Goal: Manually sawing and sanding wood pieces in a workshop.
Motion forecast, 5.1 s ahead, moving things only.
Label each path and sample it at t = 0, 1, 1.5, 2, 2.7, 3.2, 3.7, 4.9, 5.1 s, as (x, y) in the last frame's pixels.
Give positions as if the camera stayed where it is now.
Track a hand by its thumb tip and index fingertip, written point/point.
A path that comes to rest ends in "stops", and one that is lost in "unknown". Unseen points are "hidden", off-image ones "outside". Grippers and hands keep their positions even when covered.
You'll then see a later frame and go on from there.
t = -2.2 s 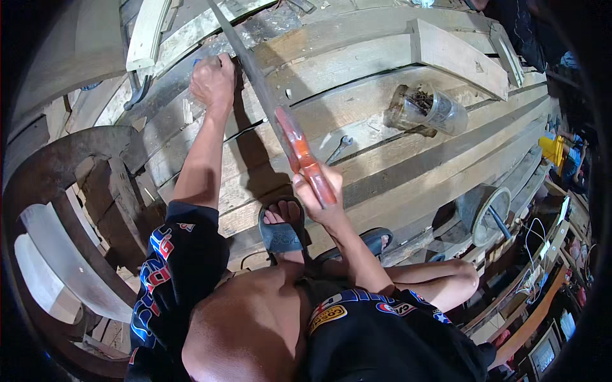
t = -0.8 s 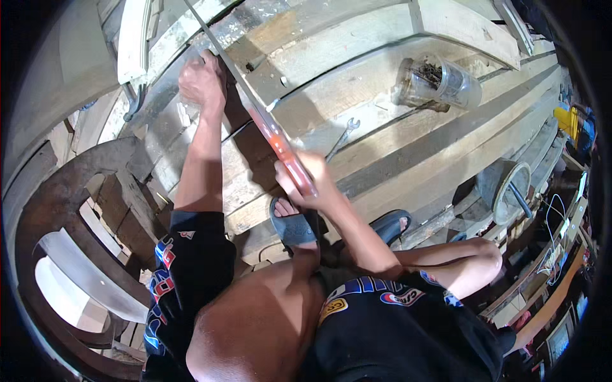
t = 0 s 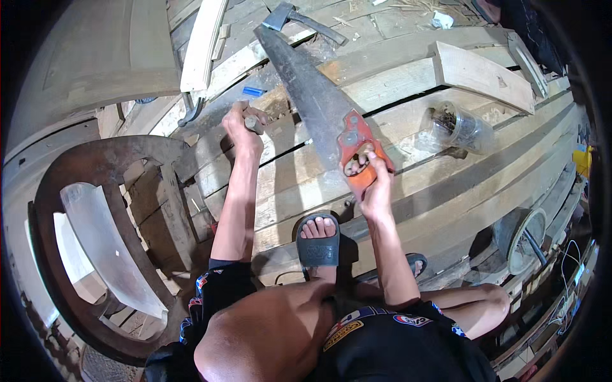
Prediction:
short tapered wooden peg: (252, 123) (271, 111) (266, 95) (266, 106) hidden hidden hidden hidden hidden
left hand: (242, 101)/(250, 112) (245, 88)/(264, 86) (245, 107)/(248, 102) (190, 124)/(212, 123) unknown
right hand: (373, 152)/(367, 150) (357, 220)/(360, 196) (350, 224)/(355, 200) (353, 218)/(362, 196) unknown

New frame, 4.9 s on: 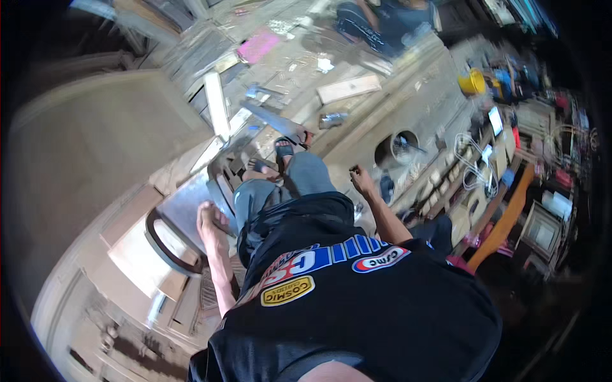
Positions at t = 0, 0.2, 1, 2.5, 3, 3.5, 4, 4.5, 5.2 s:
short tapered wooden peg: (220, 225) (208, 216) (162, 155) hidden (330, 190) (324, 185) (290, 168) (272, 185) (278, 184)
left hand: (205, 204)/(211, 205) (189, 194)/(198, 195) (162, 124)/(167, 131) (319, 176)/(329, 190) (316, 190)/(315, 195) (314, 185)/(319, 175) (289, 161)/(296, 162) (273, 177)/(279, 180) (273, 188)/(273, 182)
right hand: (351, 172)/(350, 170) (359, 207)/(360, 207) (300, 236)/(301, 234) (312, 195)/(313, 196) (318, 174)/(317, 172) (318, 185)/(316, 185) (281, 175)/(275, 174) (269, 189)/(266, 189) (304, 229)/(298, 225)

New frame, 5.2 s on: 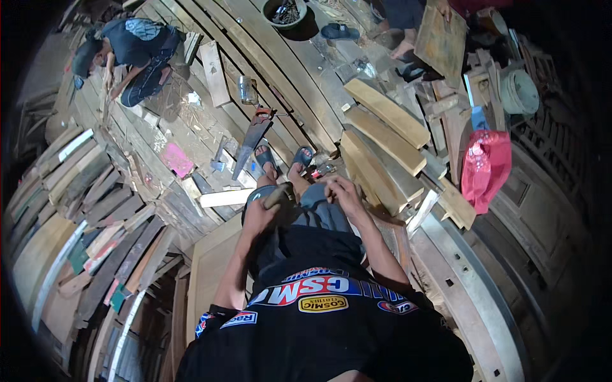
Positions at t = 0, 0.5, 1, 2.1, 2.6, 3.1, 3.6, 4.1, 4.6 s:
short tapered wooden peg: (276, 197) (254, 252) hidden (295, 247) (291, 240) (286, 234) (284, 231) (285, 254) (287, 283)
wooden sanding stick with reddish sandpaper: hidden hidden hidden hidden hidden hidden hidden (388, 172) (318, 255)
left hand: (277, 206)/(275, 200) (263, 240)/(264, 244) (284, 167)/(282, 166) (294, 245)/(294, 248) (292, 238)/(291, 242) (289, 234)/(287, 238) (287, 230)/(285, 234) (274, 242)/(277, 240) (287, 283)/(282, 279)
right hand: (328, 185)/(322, 189) (320, 125)/(317, 124) (285, 99)/(284, 101) (336, 122)/(337, 113) (370, 196)/(368, 182) (359, 196)/(356, 184) (352, 191)/(349, 179) (386, 184)/(394, 174) (322, 259)/(310, 255)

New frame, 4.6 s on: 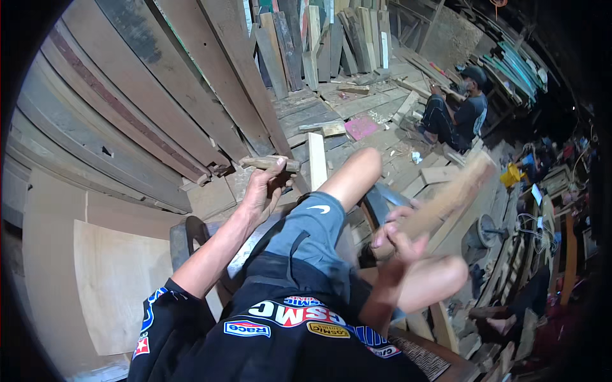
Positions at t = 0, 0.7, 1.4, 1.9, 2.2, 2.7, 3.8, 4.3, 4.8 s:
short tapered wooden peg: (270, 164) (263, 177) (249, 140) (240, 114) (264, 80) (278, 55) (223, 236) (220, 237) (224, 241)
wooden sanding stick with reddish sandpaper: (440, 205) (309, 140) (288, 183) (319, 109) (326, 116) (302, 59) (244, 241) (242, 241) (249, 251)
left hand: (279, 160)/(285, 158) (253, 166)/(245, 149) (243, 189)/(242, 176) (253, 109)/(248, 106) (284, 64)/(266, 69) (286, 38)/(269, 45) (223, 240)/(216, 233) (221, 237)/(215, 235) (222, 245)/(214, 243)
right hand: (396, 230)/(413, 201) (285, 171)/(295, 155) (276, 206)/(280, 188) (306, 118)/(319, 102) (310, 128)/(334, 108) (280, 80)/(330, 38) (233, 233)/(235, 212) (232, 235)/(238, 214) (239, 244)/(240, 230)

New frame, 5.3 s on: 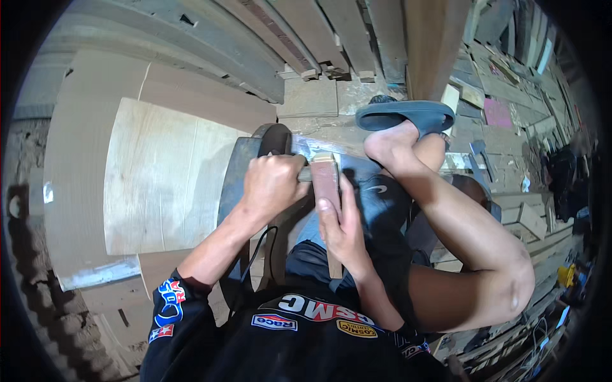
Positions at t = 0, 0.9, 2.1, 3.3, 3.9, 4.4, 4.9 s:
short tapered wooden peg: (303, 175) (306, 180) (262, 203) (240, 209) (226, 192) (240, 194) (238, 188)
wooden sanding stick with reddish sandpaper: (328, 208) (331, 212) (339, 209) (268, 214) (266, 211) (273, 225) (267, 212)
left hand: (298, 177)/(292, 170) (302, 180)/(295, 174) (289, 212)/(275, 197) (235, 215)/(228, 207) (217, 192)/(224, 191) (223, 189)/(223, 189) (224, 186)/(225, 189)
right hand: (320, 202)/(330, 175) (322, 203)/(337, 176) (327, 211)/(341, 164) (253, 213)/(252, 174) (243, 195)/(242, 169) (244, 198)/(246, 169) (236, 190)/(239, 169)

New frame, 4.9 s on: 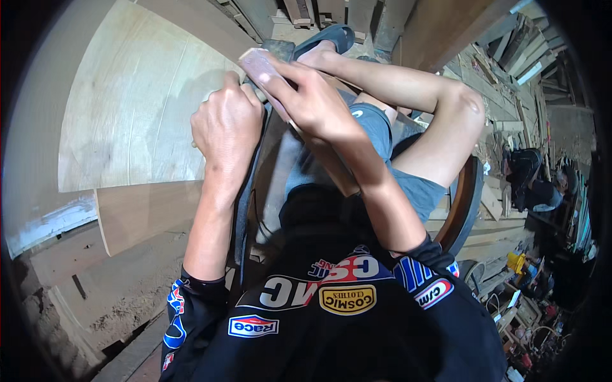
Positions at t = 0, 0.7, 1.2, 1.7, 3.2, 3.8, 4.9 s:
short tapered wooden peg: (254, 92) (255, 96) (253, 95) (256, 97) (252, 97) (243, 89) (241, 94)
wooden sanding stick with reddish sandpaper: (295, 117) (299, 136) (290, 123) (302, 144) (300, 139) (280, 116) (303, 163)
left hand: (240, 86)/(234, 93) (238, 85)/(234, 83) (236, 86)/(232, 89) (237, 84)/(234, 84) (234, 83)/(230, 83) (226, 82)/(224, 84) (221, 81)/(222, 90)
right hand: (270, 82)/(265, 69) (276, 87)/(268, 80) (274, 81)/(264, 82) (289, 90)/(279, 81) (281, 87)/(270, 77) (258, 70)/(249, 71) (292, 115)/(288, 97)

